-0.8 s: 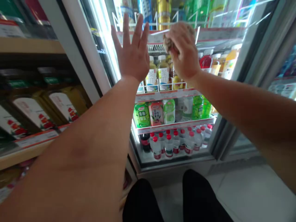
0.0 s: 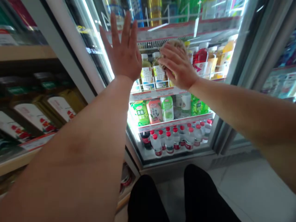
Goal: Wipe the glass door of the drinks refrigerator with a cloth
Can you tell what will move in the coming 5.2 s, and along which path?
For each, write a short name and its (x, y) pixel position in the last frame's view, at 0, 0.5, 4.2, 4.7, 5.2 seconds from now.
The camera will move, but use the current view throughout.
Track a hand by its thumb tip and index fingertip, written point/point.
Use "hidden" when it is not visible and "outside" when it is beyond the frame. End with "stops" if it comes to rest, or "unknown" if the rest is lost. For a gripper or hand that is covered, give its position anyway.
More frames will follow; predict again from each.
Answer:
crumpled beige cloth: (175, 52) (189, 34) hidden hidden (200, 22)
left hand: (136, 50)/(136, 20) (135, 48)/(137, 19) (136, 51)/(138, 21) (132, 55)/(137, 18) (135, 53)/(138, 19)
right hand: (166, 64)/(156, 58) (182, 42)/(175, 31) unknown

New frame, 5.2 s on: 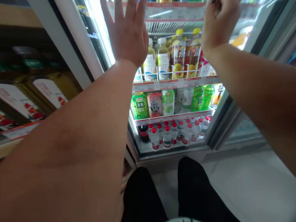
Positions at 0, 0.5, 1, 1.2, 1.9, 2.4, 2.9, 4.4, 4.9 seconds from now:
crumpled beige cloth: (217, 5) (205, 13) (201, 24) (193, 36) (188, 6) (172, 41) (179, 51) (256, 9) (255, 21)
left hand: (140, 34)/outside (141, 32)/outside (139, 28)/outside (137, 24)/outside (129, 4)/outside (130, 2)/outside (132, 1)/outside (129, 6)/outside (125, 8)/outside
right hand: (208, 13)/outside (196, 26)/(190, 13) (194, 32)/(187, 23) (187, 50)/(177, 43) (174, 30)/(168, 27) (161, 53)/(154, 53) (171, 61)/(161, 58) (243, 25)/(240, 13) (245, 30)/(251, 13)

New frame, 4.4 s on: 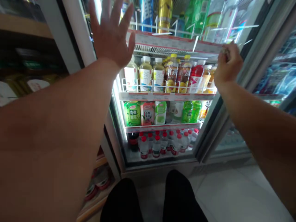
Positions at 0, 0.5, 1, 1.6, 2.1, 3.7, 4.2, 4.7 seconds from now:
crumpled beige cloth: (228, 52) (229, 59) (214, 65) (202, 51) (183, 45) (169, 42) (188, 72) (210, 79)
right hand: (220, 61)/(218, 52) (223, 63)/(226, 52) (209, 68)/(207, 61) (193, 61)/(187, 54) (172, 56)/(167, 53) (157, 65)/(149, 62) (180, 80)/(171, 74) (201, 80)/(198, 74)

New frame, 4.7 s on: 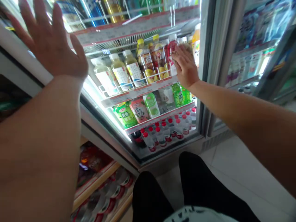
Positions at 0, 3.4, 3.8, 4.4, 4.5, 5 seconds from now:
crumpled beige cloth: (184, 53) hidden (109, 49) (87, 53) (84, 53) (93, 37)

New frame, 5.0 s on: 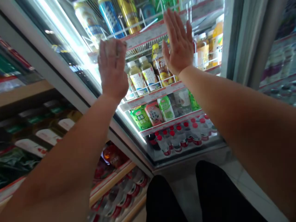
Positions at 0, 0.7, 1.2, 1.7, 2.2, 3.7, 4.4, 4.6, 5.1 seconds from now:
crumpled beige cloth: (113, 51) (131, 25) (119, 41) (129, 82) (126, 106) (137, 59) (153, 69) (153, 53) (141, 85)
left hand: (120, 65)/(123, 43) (145, 44)/(144, 26) (132, 59)/(131, 38) (135, 92)/(141, 80) (129, 111)/(137, 105) (145, 72)/(150, 60) (159, 82)/(169, 75) (156, 62)/(163, 48) (144, 89)/(154, 82)

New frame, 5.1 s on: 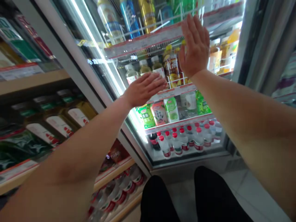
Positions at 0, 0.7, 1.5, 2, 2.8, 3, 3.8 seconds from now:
crumpled beige cloth: (152, 83) (121, 89) (96, 45) (143, 53) (165, 37) (166, 34) (180, 60)
left hand: (154, 87)/(165, 81) (128, 99)/(132, 88) (109, 64)/(102, 42) (141, 61)/(150, 47) (162, 49)/(173, 34) (166, 50)/(178, 37) (182, 60)/(182, 43)
right hand: (183, 47)/(181, 22) (184, 48)/(182, 21) (182, 49)/(183, 21) (182, 48)/(182, 21) (181, 46)/(183, 20) (185, 41)/(183, 20) (175, 61)/(169, 36)

